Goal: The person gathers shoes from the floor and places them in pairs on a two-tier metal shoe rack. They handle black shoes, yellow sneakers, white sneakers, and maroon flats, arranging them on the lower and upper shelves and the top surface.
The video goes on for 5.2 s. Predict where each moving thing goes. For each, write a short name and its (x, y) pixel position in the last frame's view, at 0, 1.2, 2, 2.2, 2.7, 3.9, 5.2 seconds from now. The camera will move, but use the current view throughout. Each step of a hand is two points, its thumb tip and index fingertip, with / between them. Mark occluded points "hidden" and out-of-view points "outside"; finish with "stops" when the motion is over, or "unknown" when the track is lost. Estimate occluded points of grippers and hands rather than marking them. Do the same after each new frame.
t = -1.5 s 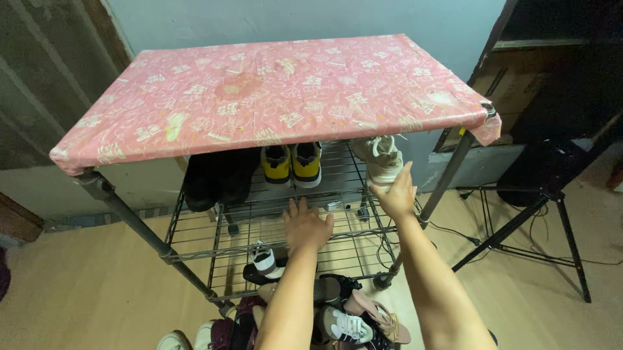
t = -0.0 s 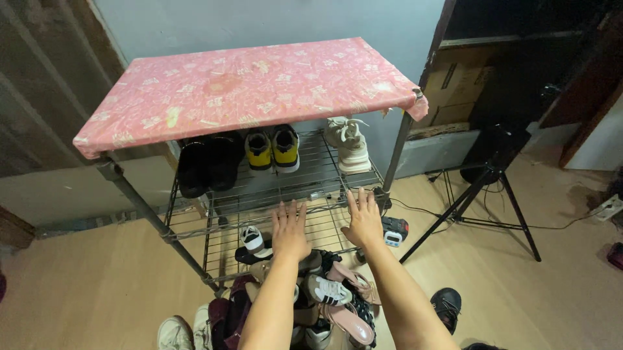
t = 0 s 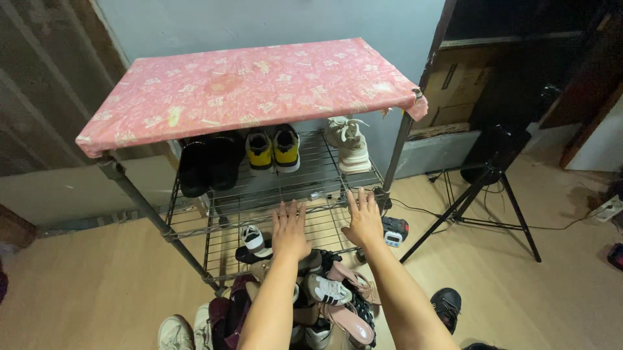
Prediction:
white chunky sneaker: hidden outside outside outside outside outside (362, 337)
pink heeled sandal: (348, 323) (348, 323) (346, 319) (347, 323) (332, 335) (331, 344) hidden
left hand: (311, 244)/(303, 206) (314, 333)/(308, 298) outside/(324, 326) outside/(328, 328) outside/(337, 340) outside/(324, 339) (324, 312)/(309, 303)
right hand: (343, 233)/(349, 194) (370, 314)/(378, 283) (352, 342)/(358, 318) (362, 344)/(360, 321) outside/(350, 348) outside (356, 289)/(364, 285)

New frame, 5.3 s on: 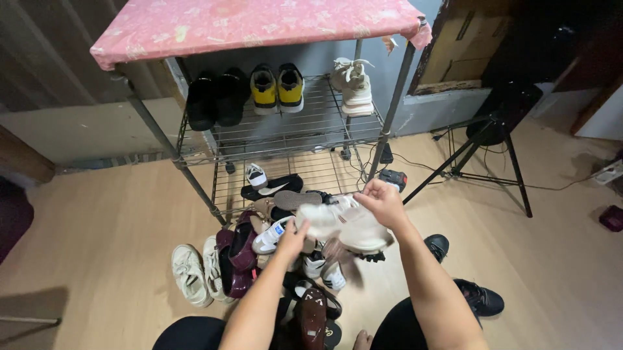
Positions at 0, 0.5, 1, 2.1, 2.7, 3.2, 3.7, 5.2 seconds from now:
white chunky sneaker: (344, 226) (294, 208) (291, 208) (293, 205) (276, 189) (282, 188) (289, 197) (275, 177)
left hand: (314, 221)/(298, 218) (304, 225)/(269, 203) (298, 228)/(267, 194) (302, 224)/(272, 192) (291, 202)/(259, 179) (292, 204)/(267, 177) (304, 213)/(282, 182) (288, 206)/(259, 174)
right hand: (355, 198)/(363, 196) (294, 260)/(298, 258) (304, 233)/(311, 209) (318, 217)/(307, 187) (299, 209)/(295, 203) (293, 205)/(299, 208) (303, 203)/(298, 201) (305, 201)/(295, 169)

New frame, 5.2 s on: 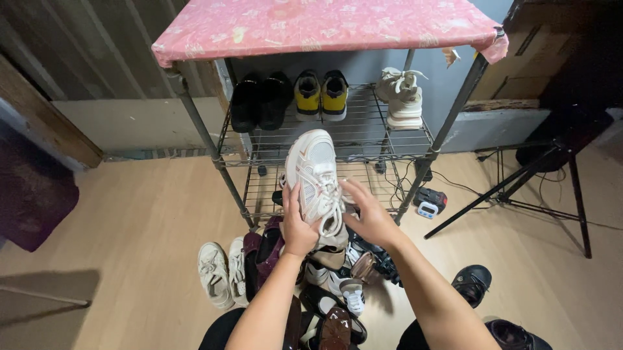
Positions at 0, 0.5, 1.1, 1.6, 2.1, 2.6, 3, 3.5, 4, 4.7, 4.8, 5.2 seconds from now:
white chunky sneaker: (317, 188) (328, 202) (326, 196) (325, 199) (332, 205) (332, 201) (335, 201) (329, 200) (333, 206) (326, 189) (331, 183) (371, 143)
left hand: (324, 218)/(298, 182) (335, 224)/(311, 185) (330, 220)/(307, 185) (334, 222)/(308, 186) (345, 227)/(321, 192) (340, 223)/(315, 190) (340, 226)/(311, 190) (335, 216)/(306, 188) (331, 221)/(314, 191) (323, 203)/(297, 179) (326, 197)/(301, 175) (371, 151)/(346, 134)
right hand: (344, 216)/(337, 181) (382, 180)/(380, 167) (347, 208)/(341, 198) (340, 226)/(326, 208) (335, 224)/(330, 203) (340, 210)/(342, 204) (341, 210)/(348, 207) (340, 218)/(342, 206) (335, 215)/(341, 214) (326, 241)/(354, 190) (328, 242)/(365, 191) (361, 185)/(401, 153)

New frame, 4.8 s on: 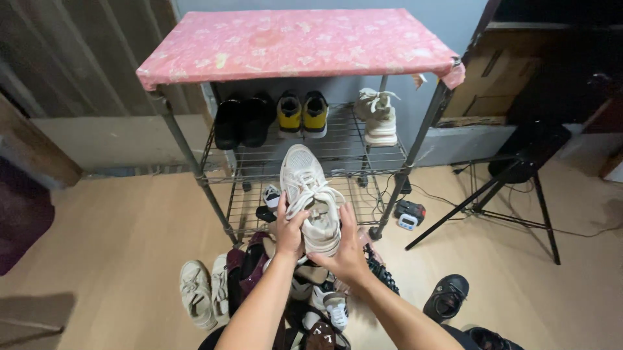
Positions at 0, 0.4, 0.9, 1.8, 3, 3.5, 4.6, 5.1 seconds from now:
white chunky sneaker: (311, 198) (348, 160) (351, 142) (351, 121) stops
left hand: (307, 212)/(282, 191) (349, 167)/(326, 151) (375, 182)/(340, 140) (367, 145)/(348, 127) (365, 140)/(345, 131) (368, 138)/(353, 130) (364, 142)/(347, 123) (366, 143)/(349, 129)
right hand: (308, 256)/(342, 206) (340, 200)/(376, 169) (379, 153)/(392, 133) (369, 130)/(396, 114) (374, 134)/(401, 118) (376, 137)/(400, 121) (373, 136)/(403, 115) (371, 147)/(406, 118)

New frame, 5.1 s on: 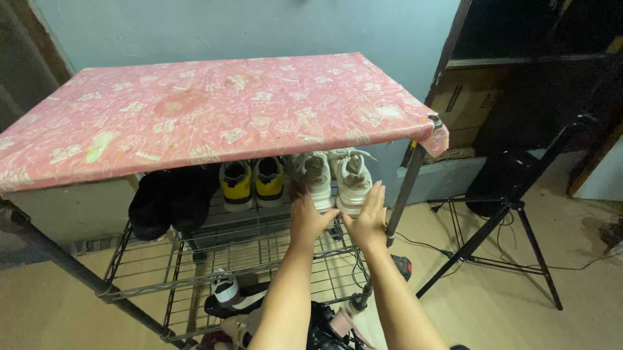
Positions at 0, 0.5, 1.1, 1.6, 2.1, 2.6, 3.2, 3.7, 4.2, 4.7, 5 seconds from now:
left hand: (334, 210)/(311, 194) (334, 205)/(305, 180) (333, 222)/(305, 197) (321, 265)/(308, 235) (258, 338)/(253, 295) outside outside outside outside outside outside
right hand: (341, 214)/(378, 179) (349, 217)/(373, 184) (348, 213)/(374, 183) (339, 235)/(349, 217) (346, 306)/(352, 262) outside/(329, 327) outside/(309, 344) outside outside outside outside

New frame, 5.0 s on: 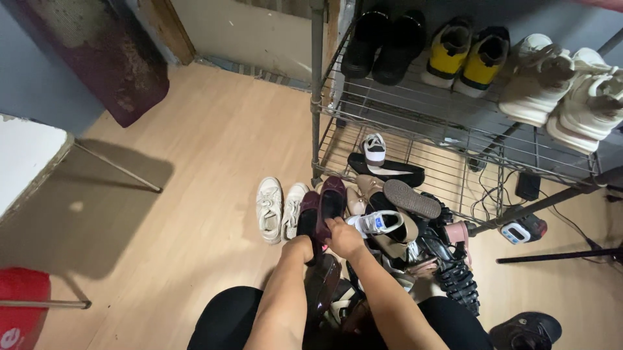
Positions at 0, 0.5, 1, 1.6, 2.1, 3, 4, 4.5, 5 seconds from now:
maroon ballet flat: (308, 220) (308, 217) (299, 191) (299, 158) (341, 132) outside outside outside outside
maroon ballet flat: (331, 208) (327, 216) (339, 201) (360, 179) (405, 165) (495, 35) outside outside outside
left hand: (305, 254)/(307, 246) (309, 248)/(308, 242) (308, 242)/(298, 231) (317, 232)/(305, 225) (347, 213)/(342, 205) (382, 56)/(376, 17) outside outside outside
right hand: (327, 240)/(327, 223) (331, 248)/(333, 237) (352, 248)/(352, 239) (382, 251)/(383, 250) (419, 249)/(416, 244) (476, 170)/(484, 153) outside outside outside

